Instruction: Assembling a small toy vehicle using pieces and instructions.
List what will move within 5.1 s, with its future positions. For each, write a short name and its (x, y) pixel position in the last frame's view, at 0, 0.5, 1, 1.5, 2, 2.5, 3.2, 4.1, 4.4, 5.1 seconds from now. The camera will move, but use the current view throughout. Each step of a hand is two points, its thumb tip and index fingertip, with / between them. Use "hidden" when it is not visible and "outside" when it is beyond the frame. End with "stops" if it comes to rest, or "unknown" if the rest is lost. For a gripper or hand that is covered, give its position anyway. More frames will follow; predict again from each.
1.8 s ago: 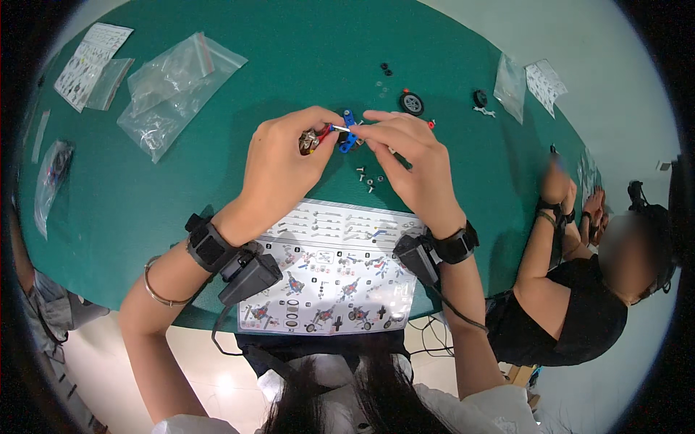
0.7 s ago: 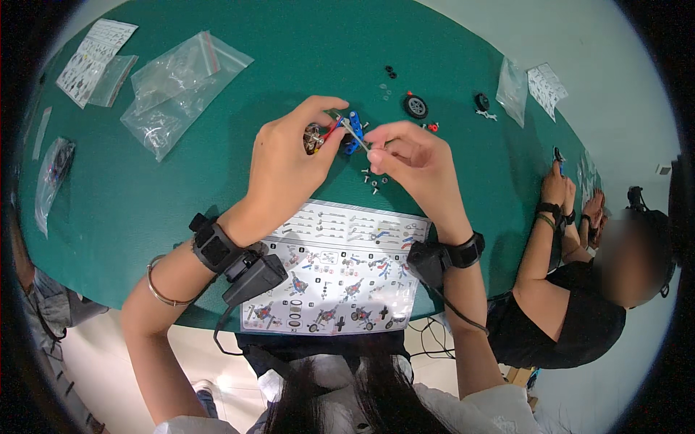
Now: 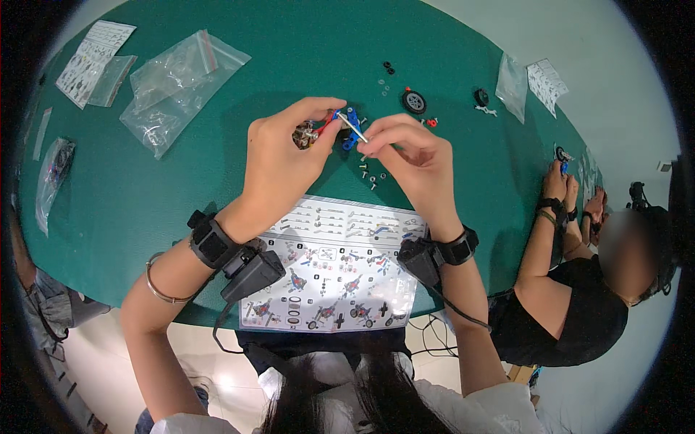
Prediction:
partly assembled toy motorcycle: (313, 130) (312, 130) (317, 135) (325, 158) (325, 144) (324, 145) (319, 134) (315, 134) (319, 136) (340, 147)
silver hex key: (354, 129) (358, 122) (363, 123) (361, 142) (365, 133) (361, 145) (355, 133) (361, 134) (360, 137) (364, 143)
left hand: (336, 124)/(340, 102) (338, 122)/(341, 100) (342, 128)/(345, 106) (341, 151)/(345, 130) (341, 140)/(345, 117) (339, 139)/(345, 125) (338, 129)/(339, 106) (337, 133)/(336, 106) (338, 135)/(340, 109) (342, 142)/(356, 120)
right hand: (374, 143)/(368, 138) (375, 145)/(372, 122) (386, 140)/(385, 125) (378, 154)/(380, 145) (375, 141)/(372, 125) (375, 153)/(361, 132) (360, 148)/(357, 153) (366, 149)/(380, 146) (363, 145)/(365, 143) (357, 157)/(371, 152)

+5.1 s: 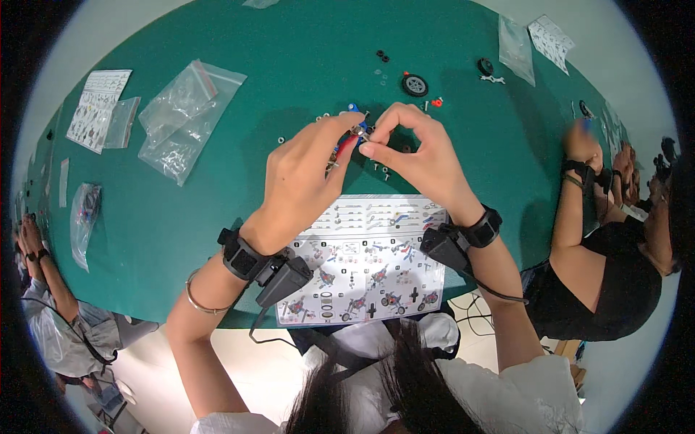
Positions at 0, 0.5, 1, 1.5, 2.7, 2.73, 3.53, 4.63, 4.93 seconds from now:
partly assembled toy motorcycle: (344, 145) (342, 143) (349, 147) (351, 147) (346, 156) (347, 156) (356, 170) (333, 131) (332, 135)
silver hex key: (365, 138) (368, 162) (368, 162) (368, 162) (368, 162) (368, 162) hidden (355, 159) (360, 156)
left hand: (347, 139)/(354, 117) (347, 143)/(353, 116) (346, 146)/(359, 117) (347, 145)/(358, 117) (365, 156)/(368, 121) (366, 157)/(367, 123) (381, 182)/(372, 177) (341, 126)/(346, 102) (341, 133)/(343, 113)
right hand: (363, 151)/(377, 144) (366, 146)/(364, 138) (369, 144)/(371, 128) (368, 145)/(372, 128) (379, 135)/(363, 133) (380, 135)/(364, 133) (387, 143)/(368, 144) (371, 164)/(376, 156) (384, 169)/(380, 154)

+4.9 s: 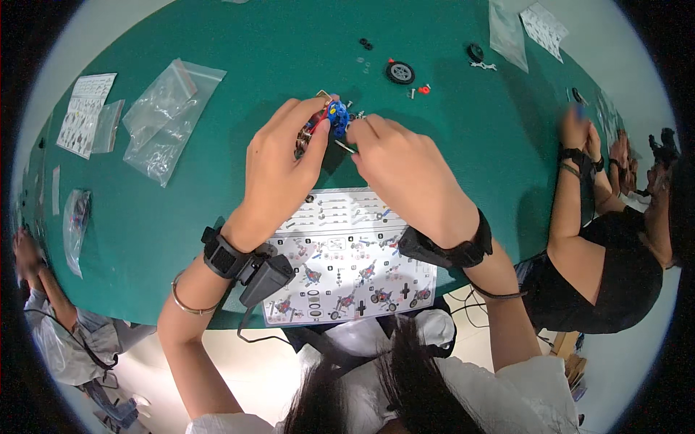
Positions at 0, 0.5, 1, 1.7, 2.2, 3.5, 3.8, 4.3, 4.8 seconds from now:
partly assembled toy motorcycle: (315, 127) (322, 131) (324, 127) (328, 125) (325, 119) (341, 109) (351, 101) (366, 100) (363, 99)
silver hex key: (346, 148) (352, 134) (353, 121) (350, 113) (347, 107) (364, 108) (371, 101) (389, 87) (384, 99)
left hand: (324, 124)/(327, 104) (328, 129)/(329, 110) (328, 128)/(329, 111) (331, 130)/(336, 106) (328, 130)/(327, 104) (340, 127)/(338, 115) (348, 120)/(350, 99) (369, 114)/(366, 94) (366, 115)/(364, 98)
right hand: (372, 160)/(367, 145) (362, 151)/(368, 133) (361, 126)/(364, 121) (353, 127)/(359, 123) (357, 115)/(360, 110) (378, 113)/(380, 113) (386, 107)/(390, 104) (397, 98)/(397, 93) (392, 104)/(393, 101)

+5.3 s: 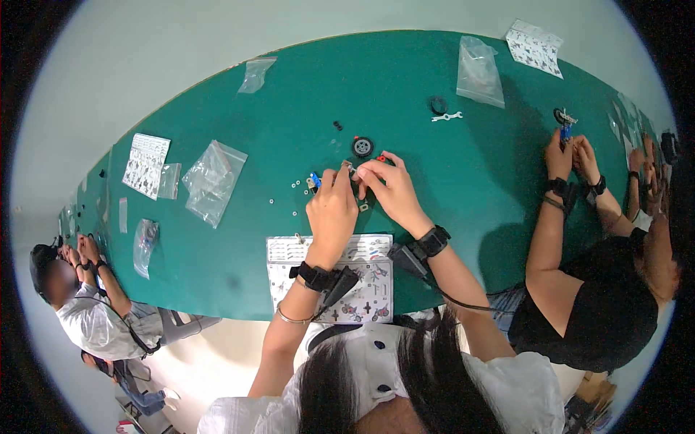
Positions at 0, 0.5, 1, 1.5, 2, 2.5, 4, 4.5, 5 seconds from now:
partly assembled toy motorcycle: (350, 174) (349, 172) (347, 172) (341, 181) (332, 188) stops
right hand: (360, 172)/(358, 179) (358, 171)/(360, 171) (358, 171)/(363, 168) (355, 175)/(361, 170) (354, 181)/(360, 174) (352, 183)/(357, 160) (363, 180)/(363, 173) stops

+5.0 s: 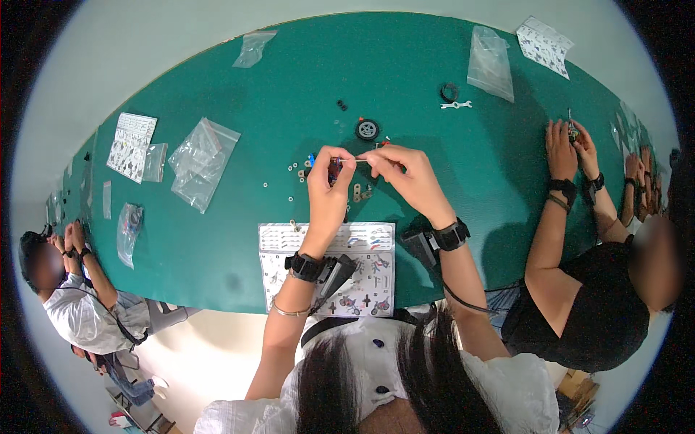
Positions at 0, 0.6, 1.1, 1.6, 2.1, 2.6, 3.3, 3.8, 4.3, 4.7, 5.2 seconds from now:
right hand: (370, 164)/(362, 158) (371, 155)/(364, 154) (363, 172)/(368, 169) (361, 172)/(365, 169) (366, 169)/(373, 163) (365, 165)/(372, 164) (362, 170)/(369, 167) (363, 173)/(368, 163) (366, 171)/(368, 167) stops

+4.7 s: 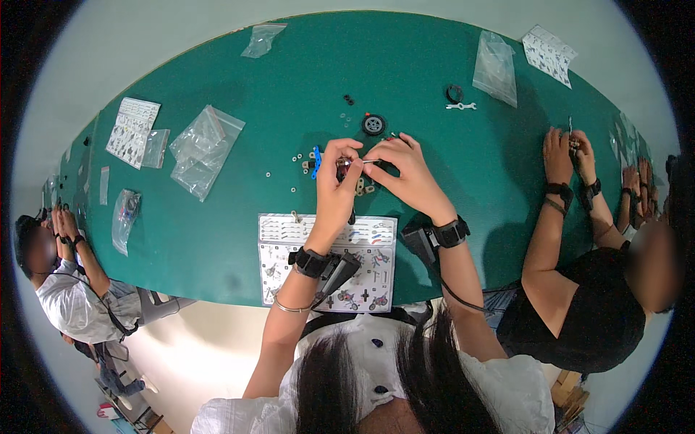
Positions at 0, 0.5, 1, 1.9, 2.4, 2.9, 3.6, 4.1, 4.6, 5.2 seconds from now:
partly assembled toy motorcycle: (343, 173) (344, 173) (344, 173) (347, 193) stops
left hand: (361, 161)/(359, 148) (363, 161)/(361, 150) (362, 162)/(360, 149) (356, 172)/(349, 163) (354, 172)/(346, 165) (349, 173)/(345, 162) (349, 169)/(342, 165) (352, 171)/(349, 158) (350, 166)/(350, 166) (354, 168)/(350, 171)

